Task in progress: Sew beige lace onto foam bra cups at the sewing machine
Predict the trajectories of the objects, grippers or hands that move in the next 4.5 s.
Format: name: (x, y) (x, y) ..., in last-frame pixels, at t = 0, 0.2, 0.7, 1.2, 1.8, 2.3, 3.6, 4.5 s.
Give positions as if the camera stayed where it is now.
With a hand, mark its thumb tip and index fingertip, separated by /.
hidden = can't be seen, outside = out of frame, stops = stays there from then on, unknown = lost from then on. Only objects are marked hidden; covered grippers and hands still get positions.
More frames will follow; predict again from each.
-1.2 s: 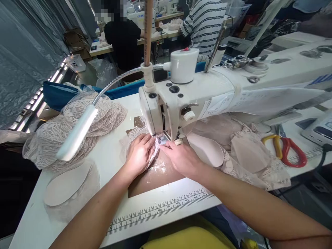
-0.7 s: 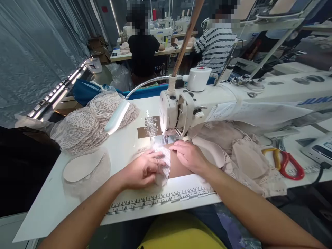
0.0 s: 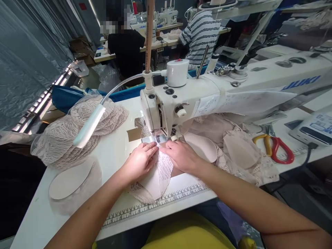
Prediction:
beige foam bra cup with lace and mesh: (151, 174) (151, 171) (147, 165) (140, 164) (139, 161) (139, 164) (140, 163) (140, 161)
left hand: (156, 157)/(161, 148) (154, 156)/(159, 145) (148, 157)/(158, 148) (155, 160)/(154, 165) (157, 165)/(155, 168) (154, 164)/(157, 166) (152, 164)/(161, 154) (148, 158)/(159, 147)
right hand: (169, 152)/(160, 150) (168, 150)/(161, 149) (171, 150)/(163, 149) (172, 152)/(165, 154) (174, 169)/(169, 170) (173, 169)/(165, 168) (175, 165)/(169, 165) (173, 162)/(169, 164)

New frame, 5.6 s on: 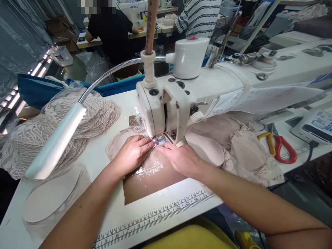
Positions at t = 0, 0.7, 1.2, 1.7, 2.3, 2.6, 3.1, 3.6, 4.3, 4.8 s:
beige foam bra cup with lace and mesh: (130, 144) (145, 174) (147, 174) (146, 174) (144, 170) (143, 164) (141, 164) (142, 162) (140, 153) (137, 148)
left hand: (149, 149)/(157, 144) (150, 158)/(150, 152) (155, 159)/(159, 148) (155, 160)/(160, 152) (152, 158)/(157, 148) (150, 156)/(152, 150) (157, 163)/(162, 153) (156, 163)/(161, 153) (155, 156)/(160, 149) (153, 155)/(158, 146)
right hand: (169, 153)/(159, 149) (167, 154)/(159, 153) (166, 156)/(164, 158) (167, 155)/(160, 155) (167, 154)/(159, 152) (163, 170)/(162, 170) (164, 160)/(165, 163) (167, 154)/(160, 152) stops

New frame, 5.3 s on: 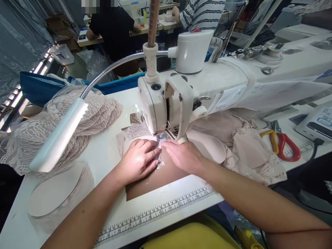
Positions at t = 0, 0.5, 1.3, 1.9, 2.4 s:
left hand: (158, 160)/(162, 149) (157, 157)/(161, 148) (156, 156)/(158, 148) (158, 156)/(161, 148) (152, 148)/(155, 140)

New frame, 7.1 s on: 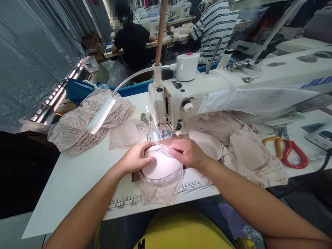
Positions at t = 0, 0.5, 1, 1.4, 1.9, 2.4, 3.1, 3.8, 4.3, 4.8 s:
beige foam bra cup with lace and mesh: (162, 168) (159, 166) (161, 165) (162, 165) (159, 161) (153, 156) (151, 154) (148, 153) (148, 152) (148, 148)
left hand: (156, 157)/(157, 148) (161, 151)/(154, 144) (158, 144)/(159, 139) (159, 146)/(162, 144) (160, 151)/(162, 138) (153, 146)/(161, 139) (158, 149)/(162, 142) (157, 151)/(167, 145) (157, 149)/(165, 142) (158, 146)/(165, 141)
right hand: (169, 150)/(171, 156) (168, 154)/(168, 157) (169, 152)/(165, 149) (169, 150)/(166, 147) (168, 147)/(166, 143) (171, 145)/(166, 141) (174, 146)/(166, 147) (174, 143)/(166, 143) stops

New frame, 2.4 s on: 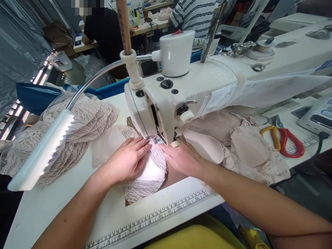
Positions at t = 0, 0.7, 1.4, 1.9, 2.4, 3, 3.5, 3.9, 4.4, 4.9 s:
beige foam bra cup with lace and mesh: (146, 170) (143, 169) (140, 168) (140, 166) (140, 161) (138, 155) (137, 152) (137, 150) (137, 147) (131, 147)
left hand: (145, 158)/(153, 147) (151, 162)/(155, 152) (150, 163)/(161, 154) (150, 161)/(159, 150) (151, 157)/(158, 149) (150, 154)/(155, 146) (152, 162)/(157, 151) (153, 160)/(158, 150) (154, 160)/(158, 148) (156, 164)/(156, 150)
right hand: (165, 152)/(159, 148) (169, 154)/(160, 155) (168, 150)/(160, 150) (166, 152)/(158, 149) (166, 152)/(160, 151) (165, 152)/(157, 150) (165, 153)/(157, 153) (166, 152)/(158, 150) (167, 151)/(160, 150) unknown

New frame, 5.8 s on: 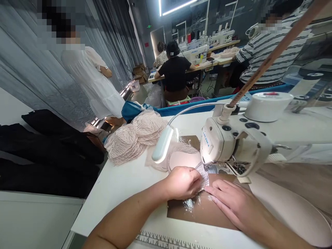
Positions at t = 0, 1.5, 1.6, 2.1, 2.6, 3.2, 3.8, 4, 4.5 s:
left hand: (201, 184)/(197, 185) (203, 190)/(208, 190) (203, 191)/(211, 191) (205, 192)/(207, 192) (205, 192)/(208, 193) (205, 185)/(211, 178) (203, 184)/(210, 178) (204, 184)/(210, 178) (201, 181)/(209, 177)
right hand: (215, 194)/(206, 191) (213, 207)/(207, 197) (213, 208)/(206, 197) (217, 205)/(209, 199) (221, 197)/(212, 195) (221, 199)/(216, 199) (225, 197)/(215, 195) (224, 194)/(216, 193) (223, 187)/(213, 181)

